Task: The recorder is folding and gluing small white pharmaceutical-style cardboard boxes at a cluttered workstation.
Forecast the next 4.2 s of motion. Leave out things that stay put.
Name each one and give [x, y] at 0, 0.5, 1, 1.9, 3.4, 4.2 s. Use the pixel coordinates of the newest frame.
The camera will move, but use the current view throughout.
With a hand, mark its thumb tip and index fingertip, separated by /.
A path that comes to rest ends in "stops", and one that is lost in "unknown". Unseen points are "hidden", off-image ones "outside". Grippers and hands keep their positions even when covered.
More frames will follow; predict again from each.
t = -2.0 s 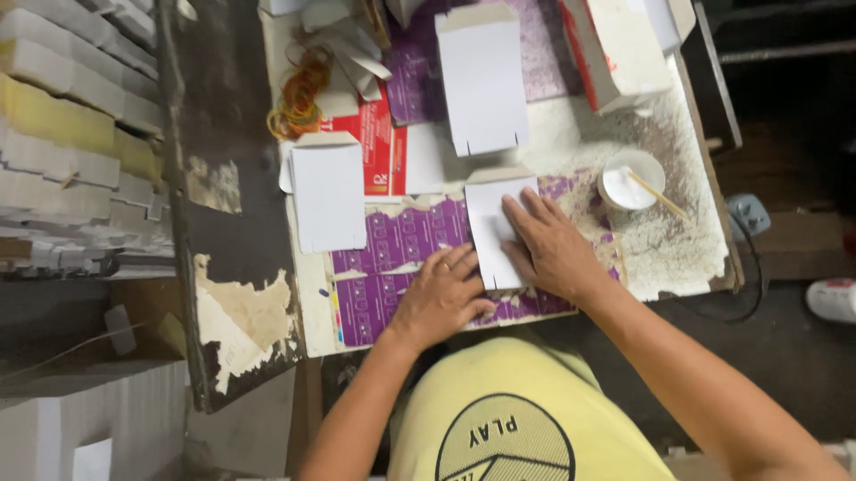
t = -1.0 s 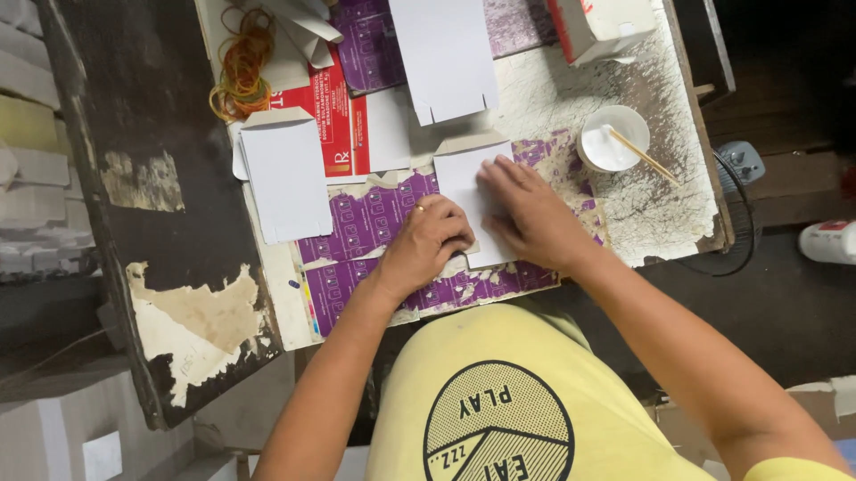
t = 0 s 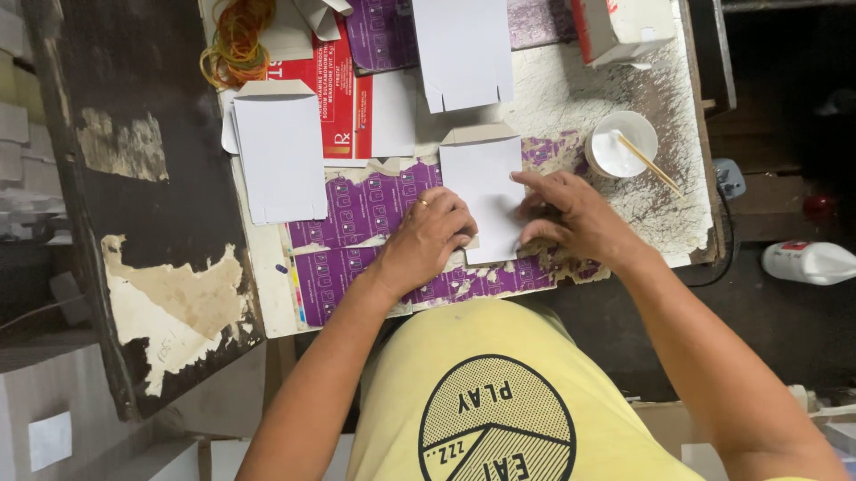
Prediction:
left hand: [467, 242]/[469, 234] [465, 250]/[493, 236] [457, 252]/[503, 239] stops
right hand: [523, 243]/[511, 176] [507, 236]/[506, 167] [510, 239]/[527, 166] [514, 243]/[535, 158] [548, 287]/[515, 270] [507, 289]/[481, 267]

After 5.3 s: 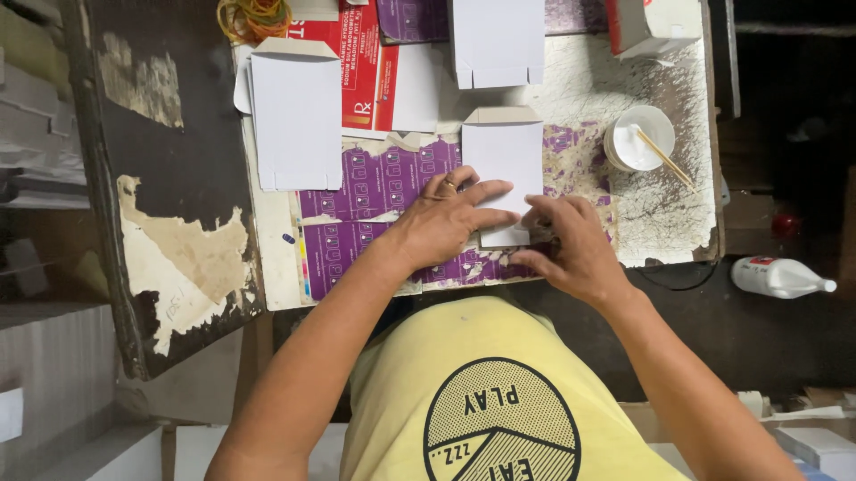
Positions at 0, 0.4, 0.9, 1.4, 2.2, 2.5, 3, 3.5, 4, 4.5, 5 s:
white cardboard box blank: [498, 32] [498, 32] [498, 32] [498, 32] [473, 1] [505, 6] [507, 163] [503, 166] [502, 176] [496, 174] [493, 166]
left hand: [470, 226]/[517, 223] [469, 223]/[515, 213] [471, 258]/[491, 231] [471, 271]/[483, 233] [470, 270]/[479, 233] [469, 254]/[481, 219] [481, 252]/[470, 228] [479, 252]/[464, 234] [467, 233]/[468, 217] [470, 221]/[473, 212] [472, 222]/[471, 213]
right hand: [516, 260]/[529, 200] [512, 227]/[539, 170] [507, 232]/[530, 165] [516, 169]/[532, 101] [490, 78]/[472, 35] [545, 98]/[544, 50] [521, 225]/[515, 178] [501, 186]/[506, 138] [505, 191]/[505, 144] [512, 193]/[510, 139] [535, 225]/[511, 164]

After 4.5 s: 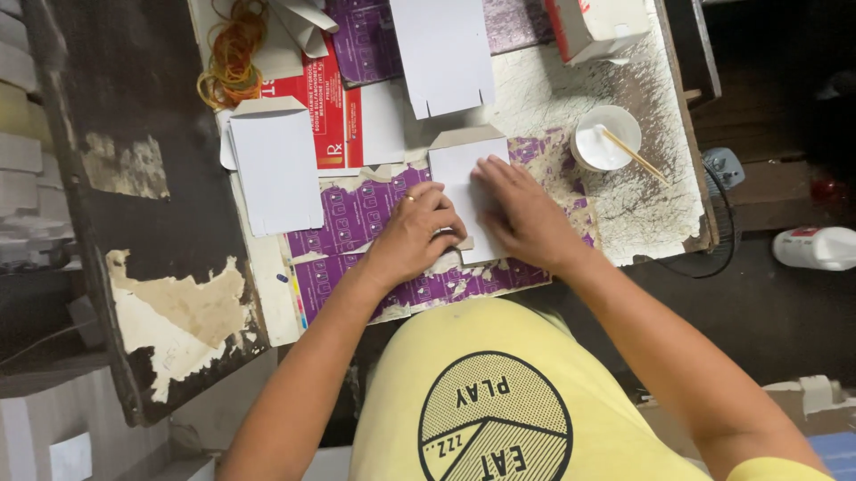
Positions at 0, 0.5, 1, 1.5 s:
left hand: [456, 242]/[459, 233] [458, 243]/[457, 234] [456, 241]/[457, 232] [440, 242]/[481, 235]
right hand: [494, 213]/[485, 162] [520, 242]/[491, 184] [505, 237]/[489, 170] [495, 229]/[478, 162]

